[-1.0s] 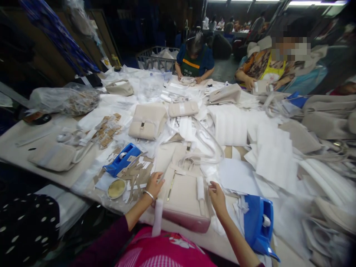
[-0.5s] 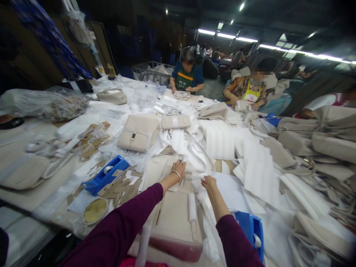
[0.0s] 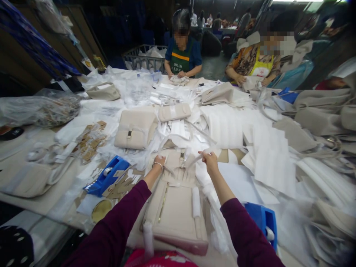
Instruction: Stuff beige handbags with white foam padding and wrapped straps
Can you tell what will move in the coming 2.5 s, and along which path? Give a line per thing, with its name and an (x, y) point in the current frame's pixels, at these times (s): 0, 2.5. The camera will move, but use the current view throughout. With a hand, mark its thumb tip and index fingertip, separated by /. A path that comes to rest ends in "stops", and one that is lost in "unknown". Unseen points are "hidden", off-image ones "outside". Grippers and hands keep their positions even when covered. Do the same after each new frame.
beige handbag with gold zipper and open flap: (177, 206) (173, 218)
left hand: (166, 156)/(165, 157) (154, 217)/(158, 206)
right hand: (202, 152)/(204, 152) (188, 218)/(188, 215)

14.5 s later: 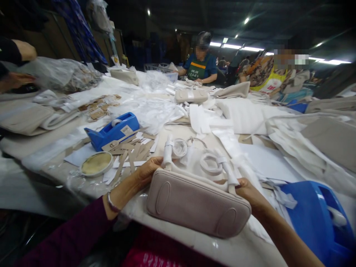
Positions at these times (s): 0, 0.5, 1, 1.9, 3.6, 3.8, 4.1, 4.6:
beige handbag with clasp and coiled wrapped straps: (197, 185) (197, 190) (195, 188) (177, 190) hidden (204, 191) (199, 190) (198, 190)
left hand: (167, 174)/(174, 165) (163, 170)/(168, 173) (159, 184)/(172, 166) (139, 175)/(150, 175) unknown
right hand: (224, 194)/(216, 189) (227, 188)/(221, 180) (232, 191)/(224, 189) (177, 196)/(177, 182) (266, 207)/(257, 188) (248, 212)/(253, 180) (233, 205)/(251, 183) (230, 215)/(233, 185)

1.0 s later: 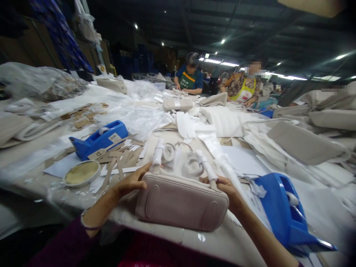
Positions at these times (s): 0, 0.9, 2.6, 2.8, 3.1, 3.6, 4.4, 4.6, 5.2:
beige handbag with clasp and coiled wrapped straps: (182, 187) (166, 190) hidden (189, 188) (185, 188) (184, 188) (181, 191) (178, 191) (177, 192)
left hand: (149, 185)/(160, 169) (129, 179)/(140, 179) unknown
right hand: (213, 187)/(207, 186) (166, 195)/(165, 183) (238, 196)/(232, 181) (224, 200)/(228, 175) (214, 197)/(229, 178) (211, 207)/(214, 182) (204, 186)/(216, 175) (201, 182)/(211, 175) (198, 185)/(205, 181)

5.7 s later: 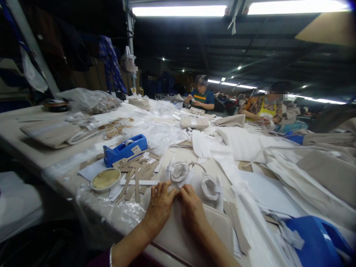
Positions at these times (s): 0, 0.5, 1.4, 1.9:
left hand: (171, 195)/(176, 192) (168, 171)/(166, 165) (176, 167)/(176, 168) (174, 167)/(174, 170)
right hand: (182, 198)/(176, 200) (184, 197)/(180, 203) (178, 183)/(173, 184) (182, 189)/(174, 181)

